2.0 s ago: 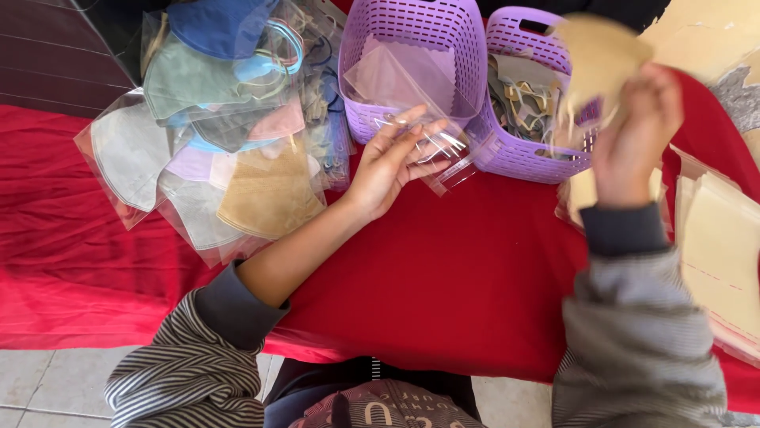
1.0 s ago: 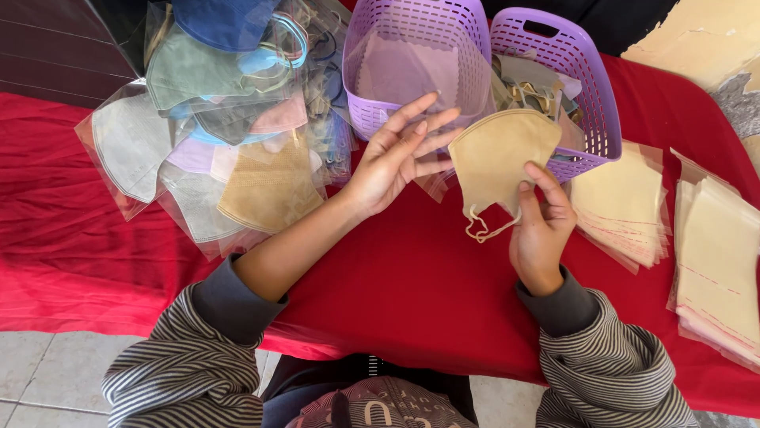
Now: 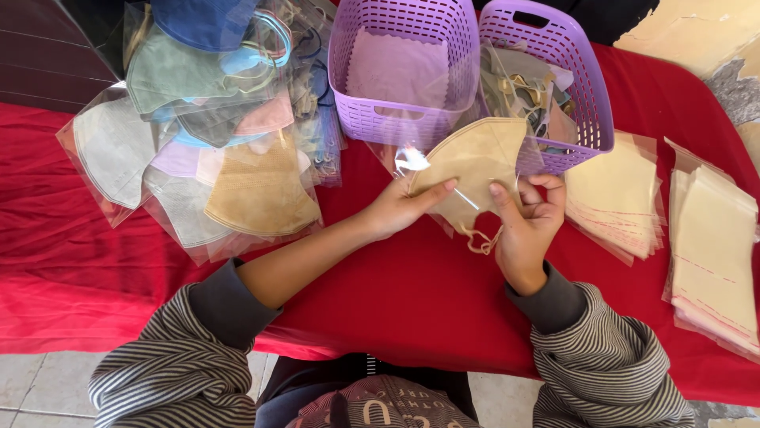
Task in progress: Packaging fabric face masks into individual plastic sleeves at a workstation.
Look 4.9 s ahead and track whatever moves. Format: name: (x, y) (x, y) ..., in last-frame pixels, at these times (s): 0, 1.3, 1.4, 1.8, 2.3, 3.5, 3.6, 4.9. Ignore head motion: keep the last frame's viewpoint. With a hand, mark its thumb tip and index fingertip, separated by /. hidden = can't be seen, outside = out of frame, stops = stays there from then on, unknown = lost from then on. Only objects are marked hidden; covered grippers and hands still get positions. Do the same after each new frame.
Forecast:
tan fabric face mask: (473, 164) (485, 179) (488, 180) (478, 191) (472, 188) (459, 191) (457, 191) (195, 72)
clear plastic sleeve: (457, 149) (482, 174) (484, 175) (478, 191) (475, 190) (471, 189) (471, 188) (195, 72)
left hand: (455, 181)/(462, 169) (440, 185)/(444, 172) (440, 182)/(442, 170) (444, 200)/(443, 188) (445, 194)/(444, 181) (445, 188)/(448, 172) (448, 191)/(450, 175) (210, 73)/(190, 65)
right hand: (495, 184)/(533, 178) (506, 178)/(517, 151) (506, 188)/(518, 147) (496, 199)/(512, 163) (502, 191)/(508, 165) (488, 191)/(498, 170) (488, 189)/(499, 173) (587, 182)/(597, 183)

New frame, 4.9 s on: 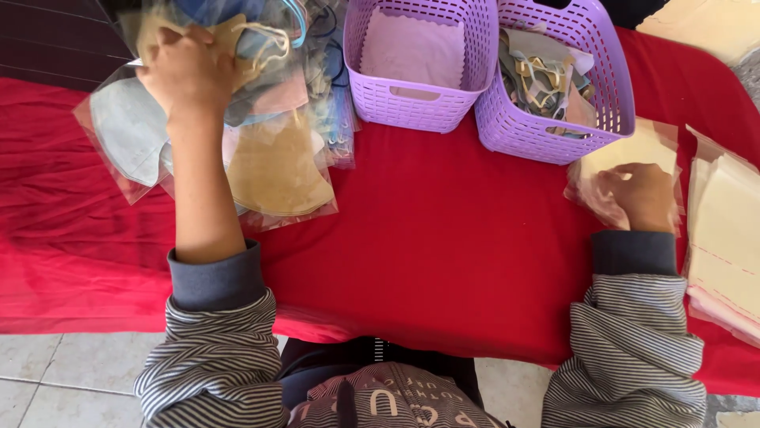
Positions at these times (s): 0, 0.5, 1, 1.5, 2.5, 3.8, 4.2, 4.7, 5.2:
tan fabric face mask: (208, 53) (218, 51) (195, 67) stops
clear plastic sleeve: (208, 53) (218, 53) (199, 67) stops
light gray fabric face mask: (538, 45) (538, 45) (538, 45) (538, 45) (532, 43) (515, 165) (483, 164) (496, 153) (499, 150)
clear plastic sleeve: hidden (622, 172) (593, 95) (461, 137) (447, 105) (423, 84) (431, 99) (467, 137) (472, 121)
left hand: (222, 55)/(203, 47) (225, 37)/(202, 30) (434, 129)/(441, 129) (456, 170)/(461, 128) (440, 135)/(435, 94) (424, 108)/(411, 77) (443, 122)/(430, 88) (472, 161)/(478, 113) (469, 164)/(476, 121)
right hand: (603, 173)/(613, 174) (616, 171)/(619, 167) (598, 135)/(585, 137) (521, 144)/(516, 143) (542, 57)/(538, 44) (558, 166)/(565, 163) (505, 164)/(524, 139) (523, 158)/(547, 148) (488, 165)/(501, 156)

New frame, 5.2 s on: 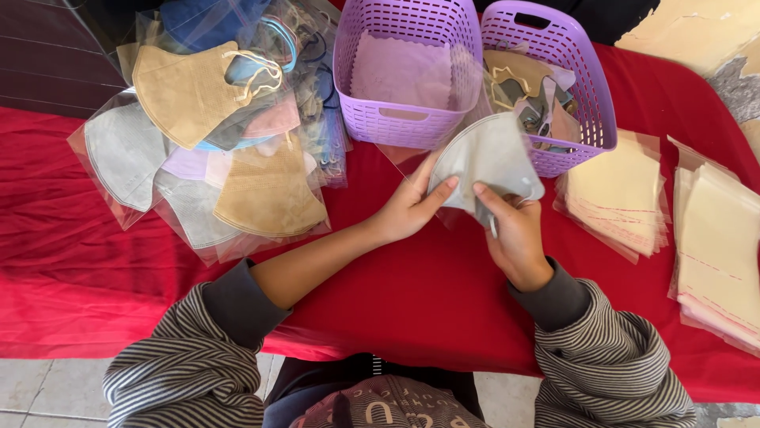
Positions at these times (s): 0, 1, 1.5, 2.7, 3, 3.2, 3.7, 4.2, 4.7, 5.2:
light gray fabric face mask: (484, 164) (485, 171) (473, 182) (457, 183) (436, 148) (390, 95) (172, 63) (191, 37) (169, 62) (169, 62)
clear plastic sleeve: (457, 137) (470, 169) (470, 182) (468, 186) (451, 154) (399, 102) (172, 67) (191, 40) (167, 62) (167, 62)
clear plastic sleeve: hidden hidden hidden hidden hidden hidden hidden (603, 178) (652, 116) (445, 175)
left hand: (456, 179)/(461, 137) (449, 183)/(452, 155) (452, 192)/(456, 166) (449, 176)/(444, 175) (423, 142)/(414, 141) (374, 93)/(346, 64) (180, 59)/(106, 18) (185, 30)/(176, 59) (174, 15)/(168, 6) (455, 194)/(460, 153)
right hand: (475, 178)/(487, 169) (488, 187)/(501, 163) (470, 190)/(479, 173) (475, 205)/(480, 187) (531, 170)/(544, 169) (572, 154)/(581, 158) (634, 146)/(630, 137) (582, 171)/(595, 172) (658, 131)/(649, 140) (426, 223)/(436, 214)

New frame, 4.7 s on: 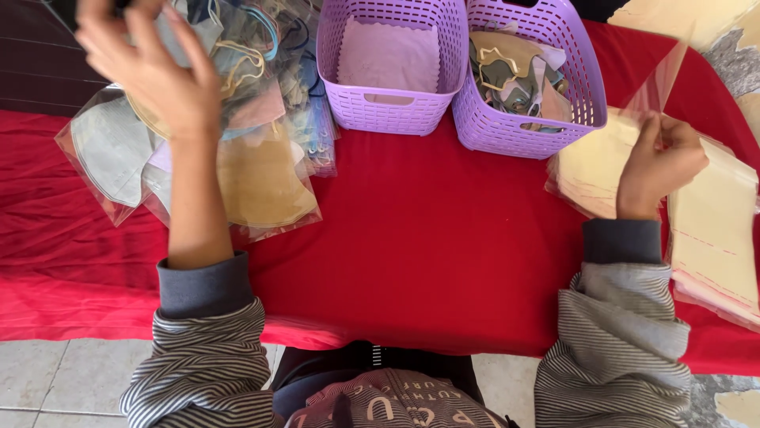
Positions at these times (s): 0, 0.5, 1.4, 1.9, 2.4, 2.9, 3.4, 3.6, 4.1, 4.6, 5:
tan fabric face mask: (503, 49) (503, 49) (505, 50) (586, 6) (544, 116) (545, 126) (470, 159) (474, 150) (466, 153) (482, 147) (493, 144)
clear plastic sleeve: (651, 97) (442, 165) (413, 140) (415, 126) (424, 113) (405, 99) (392, 94) (396, 99) (430, 131) (456, 136) (467, 137)
left hand: (161, 12)/(154, 3) (453, 184)/(456, 142) (427, 150)/(430, 138) (405, 115)/(411, 123) (417, 136)/(408, 112) (403, 120)/(385, 98) (410, 119)/(387, 99) (423, 131)/(400, 104) (418, 130)/(423, 115) (436, 149)/(444, 136) (458, 181)/(455, 138)
right hand: (657, 112)/(648, 122) (425, 213)/(435, 205) (523, 75)/(521, 83) (627, 36)/(635, 29) (555, 143)/(572, 120) (564, 167)/(591, 151) (500, 183)/(499, 173) (502, 182)/(502, 158) (491, 169)/(486, 153) (492, 168)/(496, 158) (495, 168)/(502, 155)

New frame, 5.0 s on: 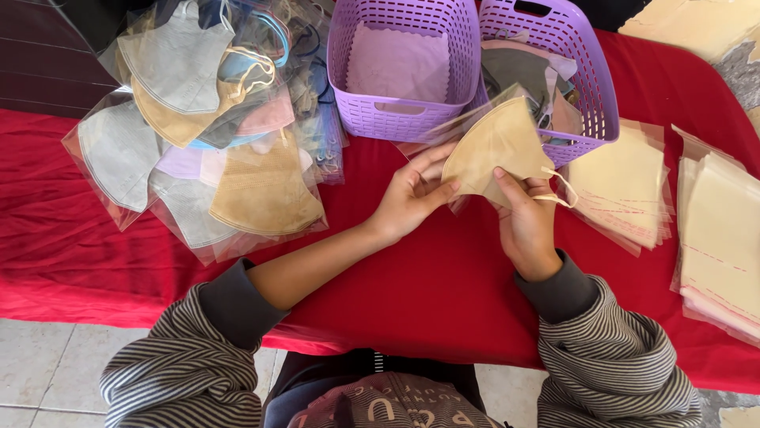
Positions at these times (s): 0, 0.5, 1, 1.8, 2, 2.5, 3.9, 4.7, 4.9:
tan fabric face mask: (495, 149) (501, 148) (505, 142) (473, 172) (477, 175) (462, 185) (312, 53) (212, 89) (217, 91)
clear plastic sleeve: (469, 140) (465, 145) (469, 149) (457, 175) (463, 178) (459, 185) (315, 56) (212, 92) (217, 94)
left hand: (460, 184)/(457, 141) (475, 207)/(477, 174) (469, 241)/(487, 183) (447, 180)/(453, 149) (446, 189)/(457, 155) (452, 184)/(453, 163) (303, 48)/(266, 34) (192, 70)/(206, 55) (198, 63)/(206, 54)
right hand: (497, 171)/(504, 158) (512, 167)/(522, 147) (523, 174)/(531, 156) (484, 174)/(495, 169) (486, 173)/(500, 162) (465, 190)/(479, 169) (612, 136)/(605, 139) (590, 173)/(598, 167) (610, 170)/(605, 160)

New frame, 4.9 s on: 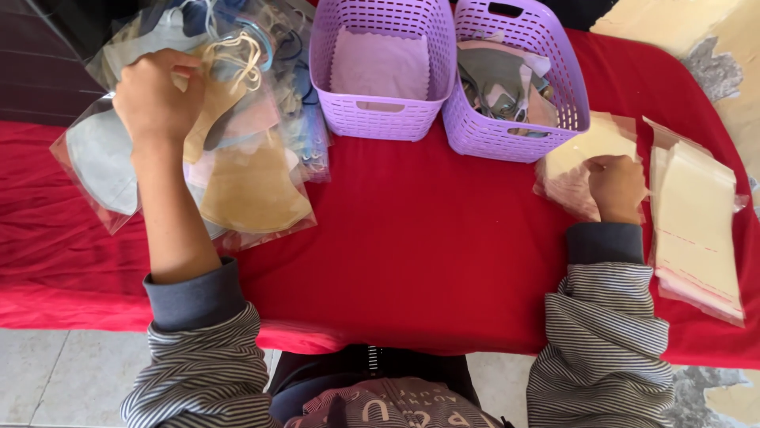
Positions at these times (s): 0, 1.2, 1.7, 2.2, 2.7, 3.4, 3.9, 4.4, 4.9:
tan fabric face mask: (209, 100) (178, 102) stops
clear plastic sleeve: (209, 102) (184, 102) stops
dark gray fabric face mask: (490, 69) (490, 69) (496, 70) (533, 47) (438, 205) (457, 175) (448, 181) (456, 160) (447, 154)
clear plastic sleeve: (584, 169) (414, 124) (425, 118) (411, 118) (398, 111) (407, 115) (424, 108) (432, 132) (438, 136)
left hand: (190, 73)/(197, 64) (410, 145)/(411, 125) (406, 140)/(411, 118) (403, 134)/(405, 115) (400, 124)/(402, 111) (406, 129)/(412, 111) (405, 127)/(423, 123) (440, 178)/(442, 151) (443, 189)/(444, 177)
right hand: (595, 166)/(590, 157) (506, 76)/(515, 71) (506, 93)/(524, 64) (549, 30)/(559, 31) (453, 190)/(451, 171) (479, 162)/(483, 150) (468, 172)/(472, 159) (482, 156)/(494, 154) (477, 160)/(513, 141)

